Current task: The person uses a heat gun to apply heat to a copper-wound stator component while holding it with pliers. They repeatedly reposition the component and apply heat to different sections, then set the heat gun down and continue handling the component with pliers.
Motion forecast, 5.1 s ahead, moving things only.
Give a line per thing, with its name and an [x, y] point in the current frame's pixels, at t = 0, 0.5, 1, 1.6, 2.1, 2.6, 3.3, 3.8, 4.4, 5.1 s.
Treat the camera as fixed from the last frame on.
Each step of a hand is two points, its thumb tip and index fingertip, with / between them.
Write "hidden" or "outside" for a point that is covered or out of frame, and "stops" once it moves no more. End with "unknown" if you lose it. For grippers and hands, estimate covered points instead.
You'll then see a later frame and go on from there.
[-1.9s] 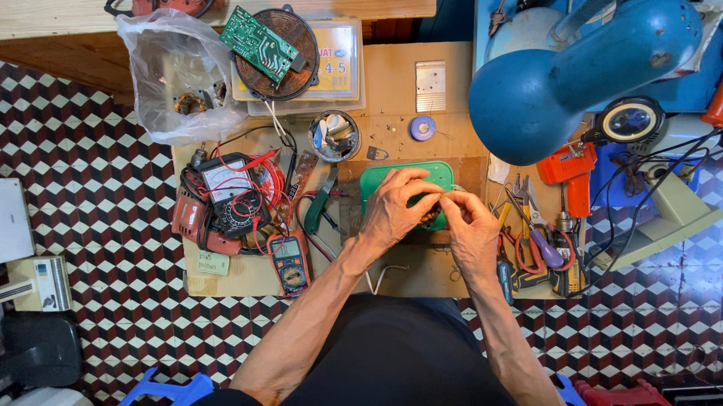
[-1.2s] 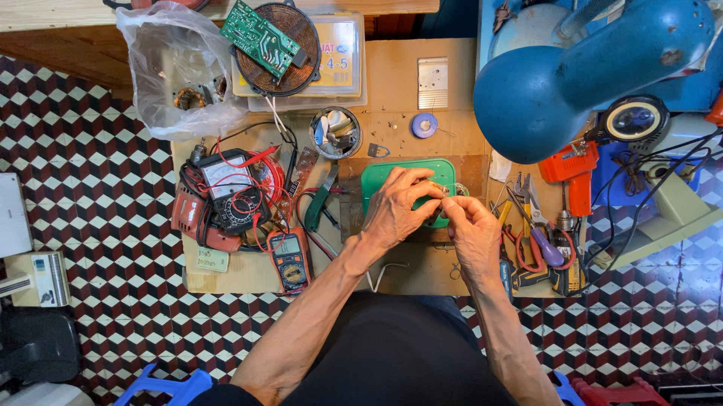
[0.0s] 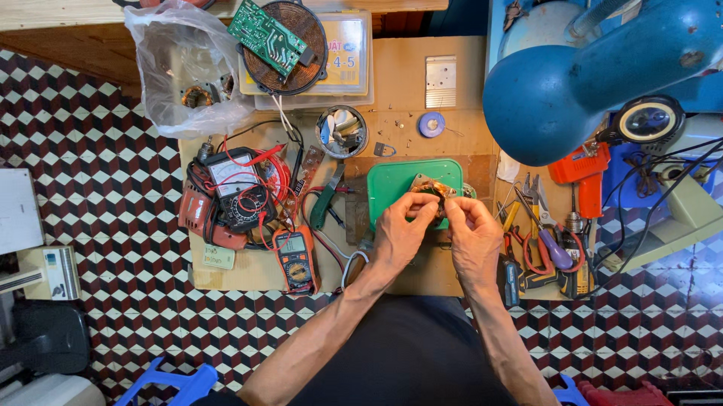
left hand: [433, 203]/[433, 197] [428, 204]/[434, 202] [430, 203]/[434, 202] [426, 200]/[429, 197] [428, 190]/[431, 186] [430, 190]/[431, 182] [428, 193]/[427, 190] stops
right hand: [450, 204]/[447, 205] [437, 208]/[442, 206] [435, 208]/[441, 203] [439, 207]/[440, 192] [438, 195]/[436, 195] [437, 196]/[438, 190] stops

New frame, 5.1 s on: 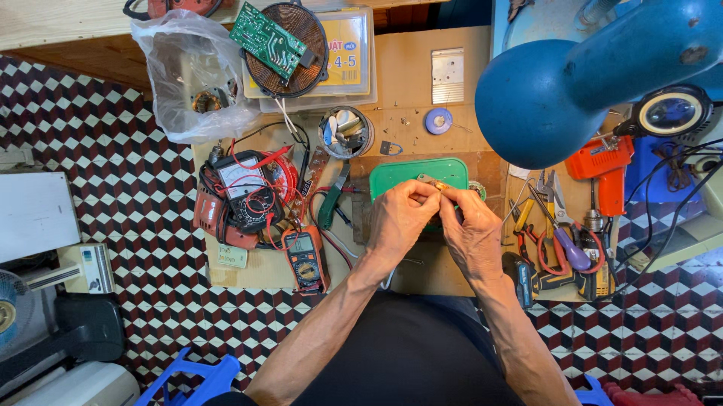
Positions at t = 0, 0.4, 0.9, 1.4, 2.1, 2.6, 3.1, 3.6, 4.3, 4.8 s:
copper-wound stator: [433, 195] [433, 195] [433, 194] [434, 193] [436, 200] [436, 203] [446, 217] [444, 208] [449, 201] [444, 201]
orange heat (soldering) gun: hidden hidden hidden hidden outside outside outside outside [669, 245] [584, 224]
left hand: [438, 195]/[432, 195] [438, 196]/[432, 194] [438, 196]/[431, 194] [436, 193]/[433, 192] [439, 197]/[436, 194] [443, 202]/[444, 200] [442, 215]/[440, 210] [442, 209]/[441, 203] [453, 206]/[450, 199] [452, 203]/[452, 197]
right hand: [442, 200]/[445, 193] [442, 200]/[446, 193] [442, 200]/[445, 192] [444, 198]/[446, 189] [486, 235]/[501, 211] [576, 257]/[585, 235] outside outside [627, 286]/[635, 259] [540, 274]/[544, 254]

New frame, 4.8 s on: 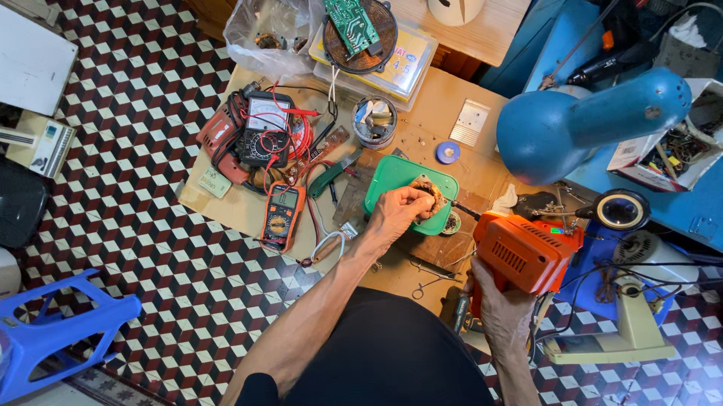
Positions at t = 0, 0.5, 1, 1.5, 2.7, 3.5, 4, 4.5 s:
orange heat (soldering) gun: [515, 257] [507, 249] [503, 249] [504, 250] stops

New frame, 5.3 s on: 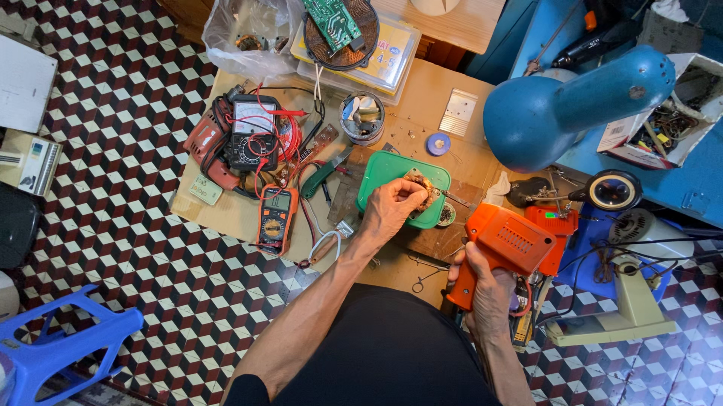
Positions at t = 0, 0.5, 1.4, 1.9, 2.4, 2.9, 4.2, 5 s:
orange heat (soldering) gun: [504, 245] [502, 245] [498, 245] [505, 244] [505, 241] [500, 239] [501, 241] [524, 255]
left hand: [423, 194]/[421, 192] [422, 192]/[421, 191] [425, 195]/[421, 191] [412, 189]/[411, 179] [432, 197]/[422, 185] [426, 191]/[422, 191] [428, 191]/[426, 189] [422, 181]/[418, 183]
right hand: [471, 250]/[472, 243] [467, 248]/[467, 241] [466, 250]/[463, 246] [473, 248]/[471, 243] [473, 245]/[471, 238] [467, 244]/[466, 240] [468, 246]/[468, 239] [490, 258]/[487, 252]

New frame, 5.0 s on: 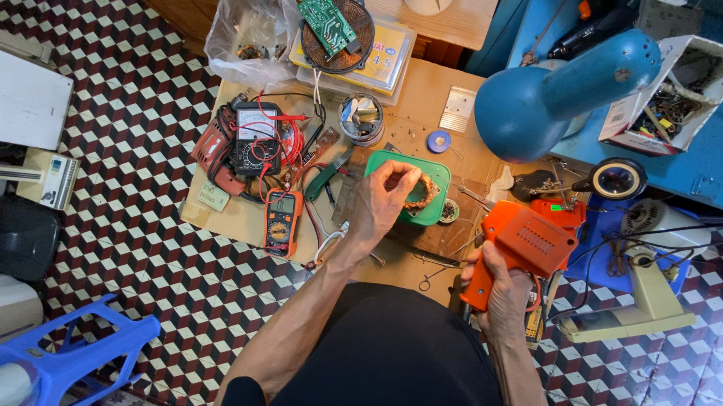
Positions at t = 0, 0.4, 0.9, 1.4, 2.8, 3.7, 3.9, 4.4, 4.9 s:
orange heat (soldering) gun: [522, 244] [651, 306] outside outside outside stops
red-handled pliers: hidden [481, 266] [481, 266] [481, 266] [481, 266] [480, 248] [489, 251] [484, 251] [459, 258]
left hand: [415, 175]/[413, 177] [449, 231]/[439, 250] [488, 251]/[480, 251] [521, 260]/[507, 271] [446, 269]/[449, 264] [387, 269]/[387, 273] [374, 275]/[374, 272] [397, 281]/[394, 278] [471, 291]/[466, 274]
right hand: [488, 248]/[486, 242] [574, 297]/[564, 293] [627, 330]/[613, 318] outside/[702, 231] [538, 291]/[542, 281] [473, 255]/[484, 258] [481, 256]/[496, 264] [478, 254]/[491, 258] [465, 260]/[462, 269]

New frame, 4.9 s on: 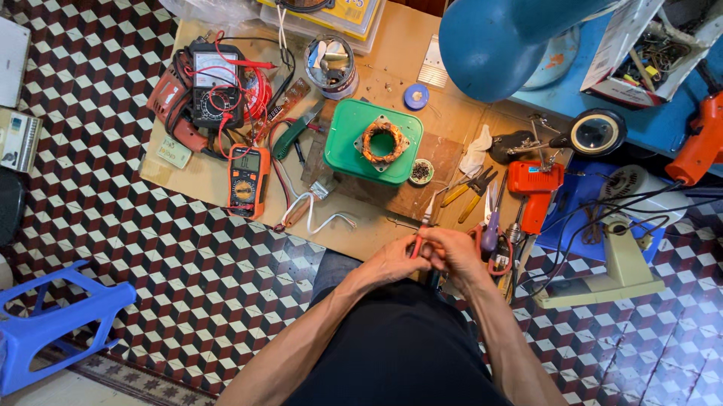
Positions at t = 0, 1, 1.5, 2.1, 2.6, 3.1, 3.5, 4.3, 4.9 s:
copper-wound stator: [382, 143] [382, 143] [382, 143] [382, 143] [389, 127] [391, 130] stops
red-handled pliers: [424, 229] [465, 209] stops
slim steel ring-handled forceps: [411, 240] [413, 242] [408, 208] [419, 198] [427, 185] [409, 175] [402, 169] stops
left hand: [431, 261]/[430, 245] [398, 251]/[397, 234] [395, 206]/[408, 210] [407, 186]/[428, 193] [397, 128]/[389, 120] [396, 120]/[397, 132] [397, 121]/[394, 128] stops
right hand: [426, 230]/[424, 239] [463, 242]/[467, 241] [430, 238]/[406, 239] [407, 238]/[397, 208] [413, 211]/[411, 216] [405, 199]/[391, 207] [399, 193]/[382, 204] [393, 189]/[379, 200] [389, 189]/[377, 197]

